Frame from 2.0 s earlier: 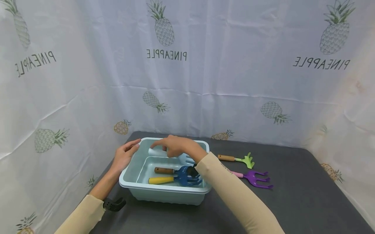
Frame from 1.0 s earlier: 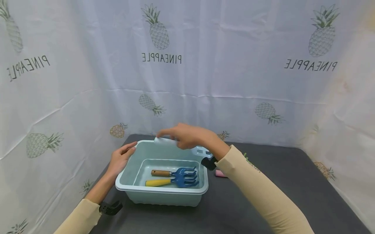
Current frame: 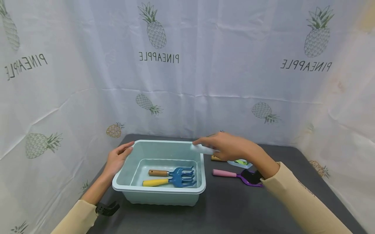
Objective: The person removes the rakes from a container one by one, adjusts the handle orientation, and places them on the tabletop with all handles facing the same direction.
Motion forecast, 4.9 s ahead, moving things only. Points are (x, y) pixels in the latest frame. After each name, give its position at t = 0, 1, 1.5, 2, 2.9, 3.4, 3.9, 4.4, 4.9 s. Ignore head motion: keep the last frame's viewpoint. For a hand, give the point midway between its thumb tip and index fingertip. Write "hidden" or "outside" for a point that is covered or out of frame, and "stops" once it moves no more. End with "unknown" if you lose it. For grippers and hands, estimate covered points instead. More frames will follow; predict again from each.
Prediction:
light blue hand rake: (221, 155) (246, 187) (243, 196) stops
right hand: (204, 151) (230, 182) (229, 193) (227, 196) (227, 196) (227, 196) (228, 182) (217, 169) (197, 160)

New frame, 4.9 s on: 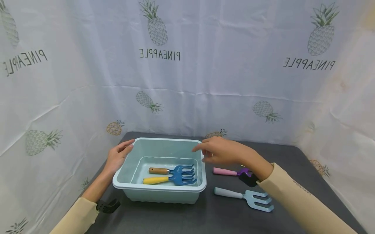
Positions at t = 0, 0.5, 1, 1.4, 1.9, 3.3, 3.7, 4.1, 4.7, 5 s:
right hand: (198, 159) (171, 154) (156, 155) (155, 157) (154, 164) (156, 170) (155, 172) (155, 170) (153, 167) (153, 167)

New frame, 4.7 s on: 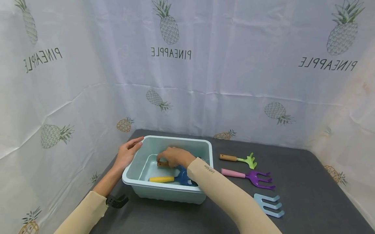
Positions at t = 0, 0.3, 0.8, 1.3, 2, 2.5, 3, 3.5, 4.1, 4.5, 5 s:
blue rake with wooden handle: (178, 165) (178, 164) (178, 161) (178, 158) (178, 156) (177, 155) (180, 150) (190, 145) (207, 142) (221, 141) (237, 139)
right hand: (161, 166) (161, 165) (161, 163) (157, 159) (160, 160) (158, 160) (161, 154) (171, 148) (188, 144) (200, 143) (219, 140)

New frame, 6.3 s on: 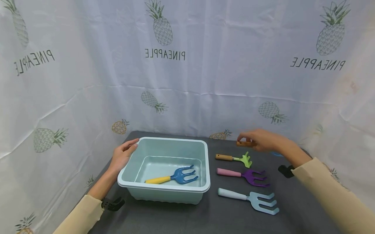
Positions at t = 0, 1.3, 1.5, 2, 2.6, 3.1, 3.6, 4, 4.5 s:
blue rake with wooden handle: (264, 146) (283, 161) (285, 163) (284, 167) (282, 168) (284, 169) (281, 169) (282, 170) (277, 171)
right hand: (246, 145) (268, 161) (270, 163) (269, 168) (268, 168) (268, 168) (268, 169) (265, 166) (266, 154)

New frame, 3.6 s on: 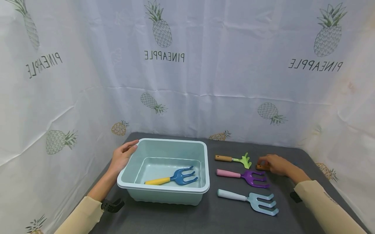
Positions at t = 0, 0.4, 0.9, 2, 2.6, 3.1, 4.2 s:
right hand: (267, 169) (264, 167) (265, 155) (221, 141) (187, 142) (167, 150) (159, 170)

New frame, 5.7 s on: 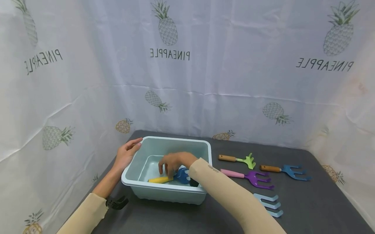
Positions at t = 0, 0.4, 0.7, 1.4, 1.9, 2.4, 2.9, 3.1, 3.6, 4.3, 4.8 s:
blue rake with yellow handle: (175, 177) (175, 177) (174, 174) (174, 170) (174, 168) (175, 166) (175, 164) (174, 163) (174, 162) (174, 158) (178, 148)
right hand: (164, 179) (165, 181) (164, 176) (160, 168) (159, 165) (161, 165) (161, 163) (161, 162) (159, 159) (157, 154) (159, 144)

